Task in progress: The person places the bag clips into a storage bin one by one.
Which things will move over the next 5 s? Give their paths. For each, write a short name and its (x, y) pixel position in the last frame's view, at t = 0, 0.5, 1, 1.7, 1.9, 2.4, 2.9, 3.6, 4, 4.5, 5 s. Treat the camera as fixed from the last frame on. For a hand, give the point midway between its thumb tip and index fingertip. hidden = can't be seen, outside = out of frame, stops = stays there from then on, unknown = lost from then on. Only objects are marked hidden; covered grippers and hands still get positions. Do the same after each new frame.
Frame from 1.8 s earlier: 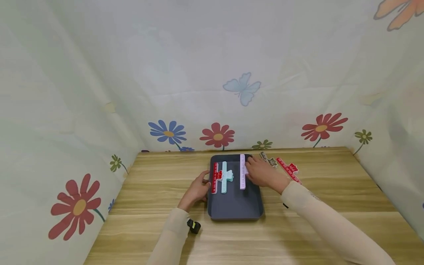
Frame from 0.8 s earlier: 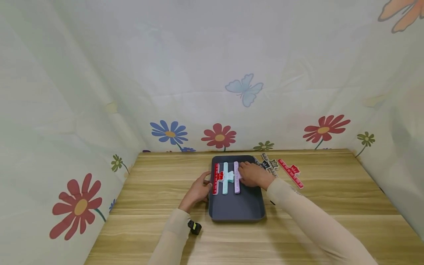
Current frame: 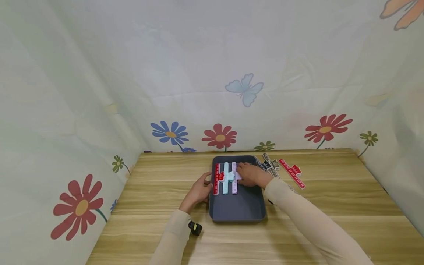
right hand: (233, 174) (232, 172) (232, 170) (239, 168) (243, 166) (257, 164) (269, 163) (283, 163) (286, 165) (287, 168) (287, 170)

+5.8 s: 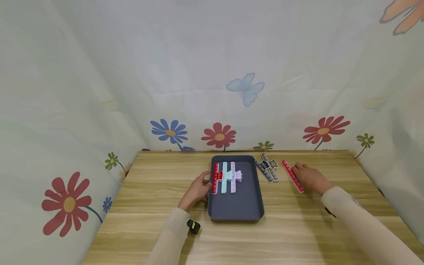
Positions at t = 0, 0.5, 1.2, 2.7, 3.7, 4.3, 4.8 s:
large red bag clip: (293, 176) (295, 175) (289, 173) (278, 171) (256, 171) (237, 179) (228, 186)
right hand: (289, 173) (290, 173) (285, 170) (274, 169) (253, 169) (236, 177) (226, 184)

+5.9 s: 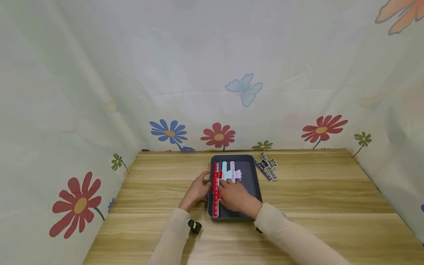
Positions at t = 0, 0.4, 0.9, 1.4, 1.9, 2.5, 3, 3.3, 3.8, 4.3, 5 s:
right hand: (215, 192) (214, 193) (214, 193) (219, 188) (226, 185) (239, 176) (249, 171) (255, 168) (263, 163) (265, 162) (268, 161)

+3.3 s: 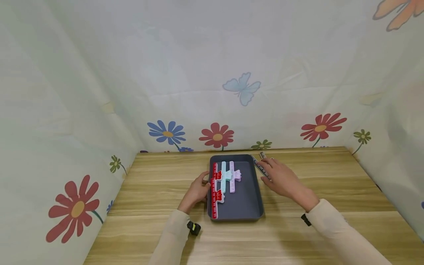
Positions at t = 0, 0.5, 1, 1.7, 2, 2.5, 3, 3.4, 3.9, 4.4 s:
gray-brown bag clip: (263, 156) (263, 156) (263, 156) (263, 156) (270, 164) (269, 164) (271, 164) (274, 165) (276, 167) (276, 169)
right hand: (254, 168) (262, 163) (265, 161) (267, 160) (266, 161) (265, 161) (267, 161) (270, 162) (272, 163) (274, 166)

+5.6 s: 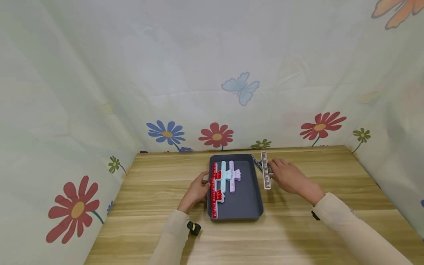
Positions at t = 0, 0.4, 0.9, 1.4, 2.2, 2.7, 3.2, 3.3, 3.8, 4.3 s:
gray-brown bag clip: (266, 170) (259, 172) (252, 173) (243, 180) (231, 189) (228, 193) (226, 197) stops
right hand: (264, 168) (258, 169) (250, 168) (241, 176) (230, 185) (227, 190) (224, 194) (224, 195) (224, 194) (228, 186)

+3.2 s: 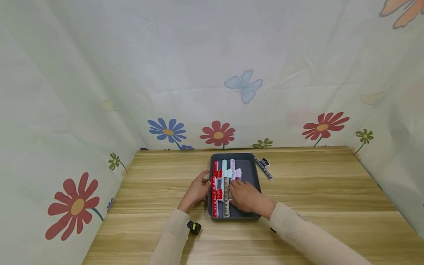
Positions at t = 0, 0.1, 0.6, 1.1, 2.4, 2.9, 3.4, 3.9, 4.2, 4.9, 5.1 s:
right hand: (225, 193) (225, 194) (225, 193) (229, 185) (250, 168) (254, 162) (256, 156) (261, 156) (261, 157) (258, 162) (258, 162)

